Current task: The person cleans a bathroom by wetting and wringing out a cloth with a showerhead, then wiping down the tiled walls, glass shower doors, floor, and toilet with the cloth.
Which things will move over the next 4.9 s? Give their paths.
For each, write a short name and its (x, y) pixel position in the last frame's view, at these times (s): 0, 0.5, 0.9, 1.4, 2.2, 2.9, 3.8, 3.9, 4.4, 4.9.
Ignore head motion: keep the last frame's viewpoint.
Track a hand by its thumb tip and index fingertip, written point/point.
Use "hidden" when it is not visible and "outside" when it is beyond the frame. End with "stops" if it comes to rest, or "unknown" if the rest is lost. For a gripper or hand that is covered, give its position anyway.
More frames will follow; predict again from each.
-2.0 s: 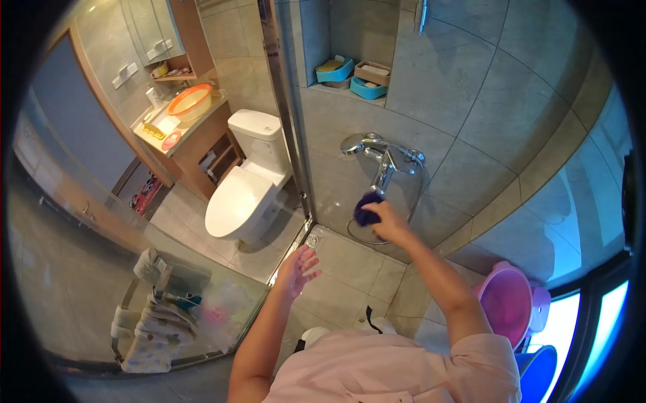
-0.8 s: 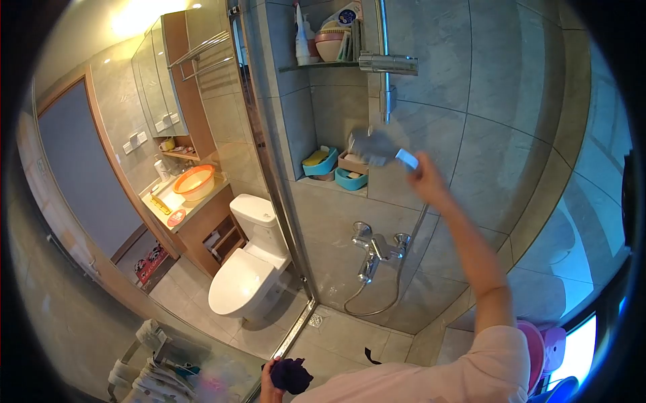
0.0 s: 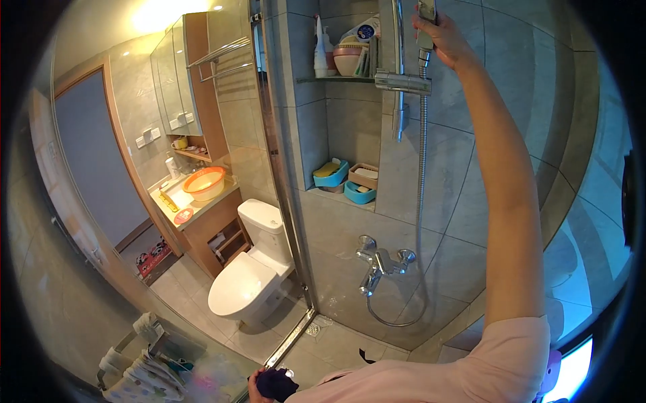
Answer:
dark purple cloth: (280, 375) (277, 377) (273, 379) (218, 342) (55, 288) hidden (68, 337) hidden (117, 299) (77, 233)
chrome handheld showerhead: (427, 15) (417, 28) hidden hidden hidden hidden hidden hidden hidden hidden
right hand: (415, 21)/(416, 17) (411, 45)/(406, 45) (390, 149)/(382, 127) (218, 322)/(212, 316) (64, 284)/(55, 278) unknown

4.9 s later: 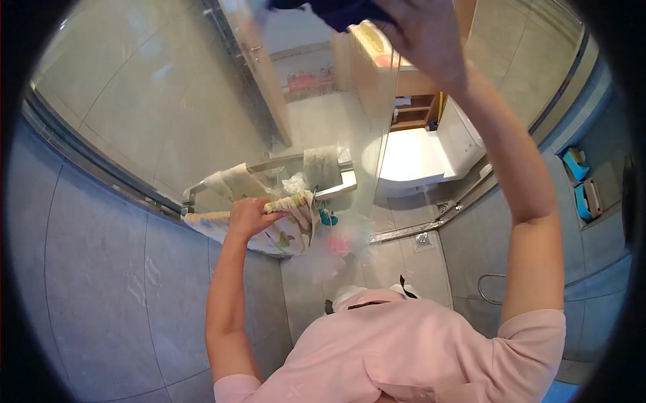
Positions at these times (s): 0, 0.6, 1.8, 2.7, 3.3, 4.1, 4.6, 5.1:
dark purple cloth: (338, 10) (313, 189) (336, 182) (378, 171) (400, 187) (303, 207) (207, 182) (166, 149)
sliding glass door with patterned towels: (247, 166) (244, 170) (267, 181) (280, 179) (271, 190) (255, 179) (215, 204) (215, 204)
left hand: (287, 215)/(267, 212) (285, 217)/(265, 212) (236, 217)/(221, 213) (269, 215)/(250, 209) (268, 217)/(253, 209) (270, 219)/(258, 207) (224, 253)/(214, 241) (200, 265)/(194, 256)
right hand: (376, 27)/(360, 1) (331, 206)/(320, 193) (353, 183)/(352, 182) (393, 184)/(386, 167) (402, 199)/(406, 185) (299, 192)/(318, 174) (219, 194)/(206, 190) (157, 162)/(139, 158)

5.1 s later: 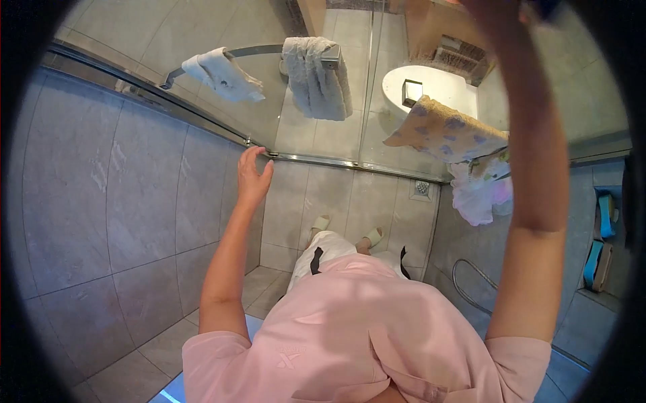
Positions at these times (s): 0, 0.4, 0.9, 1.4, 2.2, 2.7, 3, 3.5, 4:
dark purple cloth: (545, 8) (527, 121) (504, 128) (474, 117) (387, 168) (400, 168) (422, 175) (409, 181) (410, 179)
left hand: (267, 163)/(260, 148) (248, 136)/(242, 122) (291, 136)/(285, 121) (339, 110)/(334, 101) (330, 127)/(330, 126) (340, 118)/(339, 114) (358, 114)/(356, 106) (336, 94)/(340, 84) (347, 96)/(348, 86)
right hand: outside (513, 130)/(507, 98) (488, 139)/(488, 116) (458, 126)/(460, 109) (390, 172)/(390, 163) (392, 155)/(401, 156) (419, 173)/(425, 177) (411, 178)/(411, 179) (419, 180)/(415, 178)

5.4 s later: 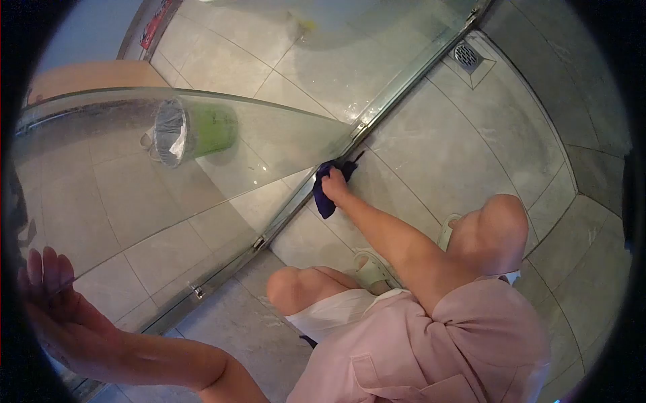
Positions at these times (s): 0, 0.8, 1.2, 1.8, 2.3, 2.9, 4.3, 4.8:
dark purple cloth: (331, 184) (344, 177) (344, 180) (342, 168) (343, 171) (344, 170) (341, 193) (231, 287)
right hand: (326, 171)/(329, 168) (337, 167)/(341, 167) (334, 169)/(336, 169) (344, 153)/(344, 156) (344, 154)/(347, 157) (345, 154)/(349, 154) (330, 188)/(323, 193) (191, 228)/(193, 255)

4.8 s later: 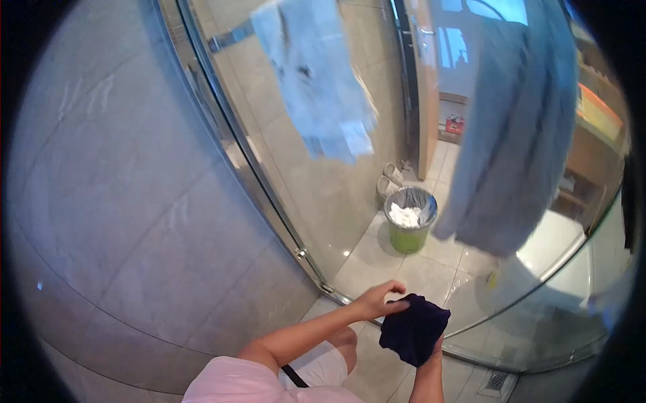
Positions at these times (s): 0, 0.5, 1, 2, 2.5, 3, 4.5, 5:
dark purple cloth: (414, 328) (266, 241) hidden hidden hidden hidden (277, 138) (306, 209)
left hand: (406, 301)/(405, 293) (310, 239)/(306, 253) unknown
right hand: (437, 310)/(415, 305) (387, 289)/(378, 288) unknown

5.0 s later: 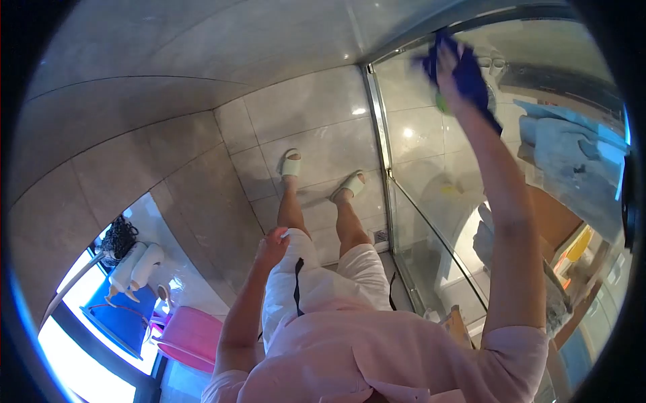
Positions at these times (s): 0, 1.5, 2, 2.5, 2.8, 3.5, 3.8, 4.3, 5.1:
dark purple cloth: (459, 79) (374, 80) (388, 157) (404, 210) (404, 272) (393, 291) (387, 300) (385, 295) (379, 284)
sliding glass door with white towels: (545, 191) (545, 191) (545, 191) (545, 191) (545, 191) (564, 195) (558, 184) (561, 198) (542, 287)
left hand: (287, 238)/(284, 231) (313, 228)/(310, 220) (308, 224)/(306, 216) (310, 199)/(307, 188) (411, 150)/(417, 116) unknown
right hand: (448, 70)/(445, 64) (367, 81)/(371, 78) (380, 158)/(381, 157) (395, 219)/(393, 216) (395, 277)/(398, 263) (354, 311)/(358, 302) (383, 308)/(390, 298) (354, 304)/(359, 297) (369, 294)/(376, 285)

